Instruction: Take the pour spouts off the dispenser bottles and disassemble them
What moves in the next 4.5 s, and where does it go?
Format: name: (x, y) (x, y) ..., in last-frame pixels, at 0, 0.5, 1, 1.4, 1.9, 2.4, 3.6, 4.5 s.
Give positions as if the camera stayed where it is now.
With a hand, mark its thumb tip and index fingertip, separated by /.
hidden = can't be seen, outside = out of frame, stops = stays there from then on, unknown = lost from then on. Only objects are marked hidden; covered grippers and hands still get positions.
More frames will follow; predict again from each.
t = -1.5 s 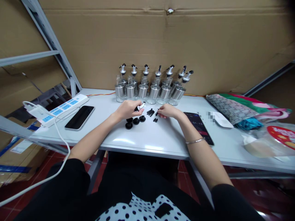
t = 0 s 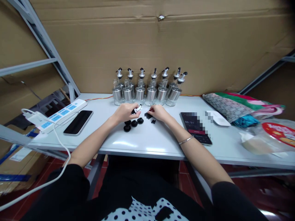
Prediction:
right hand: (148, 112)/(149, 112) (148, 111)/(149, 111) (148, 111)/(150, 111) (148, 111)/(152, 113) (150, 109)/(153, 111) (154, 113)/(154, 114) (151, 110)/(151, 110) (141, 106)/(147, 112)

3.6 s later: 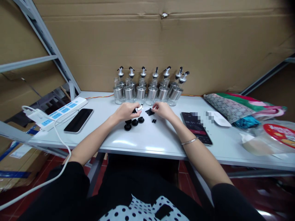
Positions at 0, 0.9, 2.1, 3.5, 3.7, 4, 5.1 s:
small black spout cap: (142, 105) hidden (153, 117) (152, 119) stops
right hand: (152, 109)/(152, 109) (142, 105)/(148, 112) (152, 117)/(155, 116) (148, 123)/(152, 120) (149, 122)/(153, 120) (149, 123)/(153, 120) (156, 123)/(152, 120)

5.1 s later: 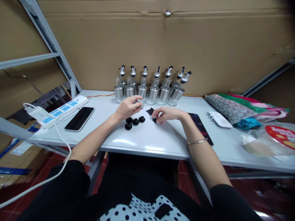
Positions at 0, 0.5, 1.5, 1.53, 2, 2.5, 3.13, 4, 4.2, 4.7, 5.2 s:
round black spout stopper: hidden hidden (150, 102) (150, 102) (148, 106) (147, 106) (142, 107) stops
left hand: (141, 107)/(140, 107) (142, 108)/(141, 107) (145, 110)/(147, 100) (145, 110)/(147, 100) (146, 113)/(146, 103) (146, 112)/(145, 103) (142, 111)/(143, 105) (143, 111)/(146, 104) (144, 112)/(147, 104) (143, 112)/(146, 105) (143, 113)/(144, 106)
right hand: (157, 123)/(153, 119) (157, 122)/(152, 118) (148, 105)/(150, 103) (148, 105)/(149, 104) (146, 101)/(150, 113) (145, 101)/(148, 112) (142, 108)/(143, 112) (143, 107)/(144, 104) (143, 107)/(145, 106) (144, 110)/(145, 107) (144, 111)/(147, 110)

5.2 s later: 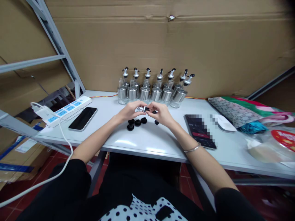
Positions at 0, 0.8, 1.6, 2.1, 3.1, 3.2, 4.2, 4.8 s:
silver pour spout body: (141, 109) (138, 110) (142, 109) (139, 108) (141, 109) (142, 109) (140, 108) (129, 103)
left hand: (146, 115)/(147, 107) (142, 114)/(140, 110) (146, 113)/(146, 106) (145, 114)/(144, 106) (145, 113)/(145, 107) (145, 113)/(146, 107) (145, 113)/(146, 105) (133, 106)/(133, 101)
right hand: (146, 112)/(149, 111) (144, 112)/(141, 116) (145, 109)/(148, 108) (145, 110)/(144, 109) (146, 110)/(146, 109) (146, 110)/(146, 109) (147, 109)/(148, 108) (150, 107)/(147, 106)

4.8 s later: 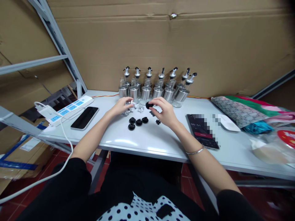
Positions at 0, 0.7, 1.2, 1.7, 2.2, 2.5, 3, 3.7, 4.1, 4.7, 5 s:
round black spout stopper: (149, 106) (148, 107) (144, 124) stops
steel-sleeved glass bottle: (181, 95) (181, 95) (181, 95) (181, 95) (181, 95) (181, 95) (181, 95) (179, 99) (178, 101) (173, 98) (156, 110)
silver pour spout with black lever: (191, 79) (191, 79) (191, 79) (191, 79) (191, 79) (191, 79) (191, 79) (190, 82) (192, 83) (203, 77) (172, 95)
left hand: (134, 105)/(134, 100) (142, 112)/(144, 110) (141, 110)/(142, 110) (142, 111)/(143, 111) (141, 111)/(143, 107) (140, 110)/(142, 106) (136, 104)/(138, 99) (135, 102)/(136, 95) (136, 102)/(137, 95) (151, 118)/(156, 107) (155, 125)/(153, 101)
right hand: (151, 107)/(148, 105) (151, 109)/(147, 107) (148, 127)/(144, 124) (144, 124)/(142, 123) (145, 120)/(140, 117) (159, 98)/(156, 94) (174, 95)/(171, 90) (181, 90)/(193, 83) (185, 86)/(190, 82) (192, 85)/(192, 77) (164, 106)/(162, 98)

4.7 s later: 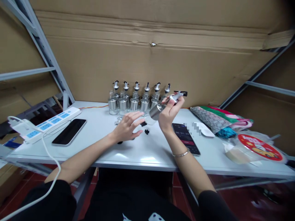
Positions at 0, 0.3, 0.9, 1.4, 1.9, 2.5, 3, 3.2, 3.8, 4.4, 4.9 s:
steel-sleeved glass bottle: (156, 112) (142, 123) (142, 122) (140, 122) (136, 118) (159, 113) (166, 111) (167, 110) (164, 108) stops
silver pour spout with black lever: (177, 96) (152, 112) (153, 106) (159, 105) (152, 111) (167, 104) (172, 105) (170, 106) (167, 107) (141, 119) (138, 121)
left hand: (140, 129)/(143, 119) (144, 136)/(141, 113) (138, 132)/(140, 114) (140, 132)/(139, 114) (139, 129)/(134, 111) (116, 105)/(113, 98) (116, 107)/(108, 100) (117, 109)/(107, 100) (117, 109)/(108, 101) (137, 125)/(138, 112) (139, 128)/(139, 121)
right hand: (172, 100)/(171, 94) (149, 119)/(147, 111) (158, 107)/(147, 109) (155, 100)/(159, 102) (143, 109)/(142, 110) (157, 101)/(161, 104) (168, 105)/(174, 99) (168, 107)/(175, 96) (163, 108)/(166, 99) (135, 116)/(141, 116) (133, 123)/(135, 114)

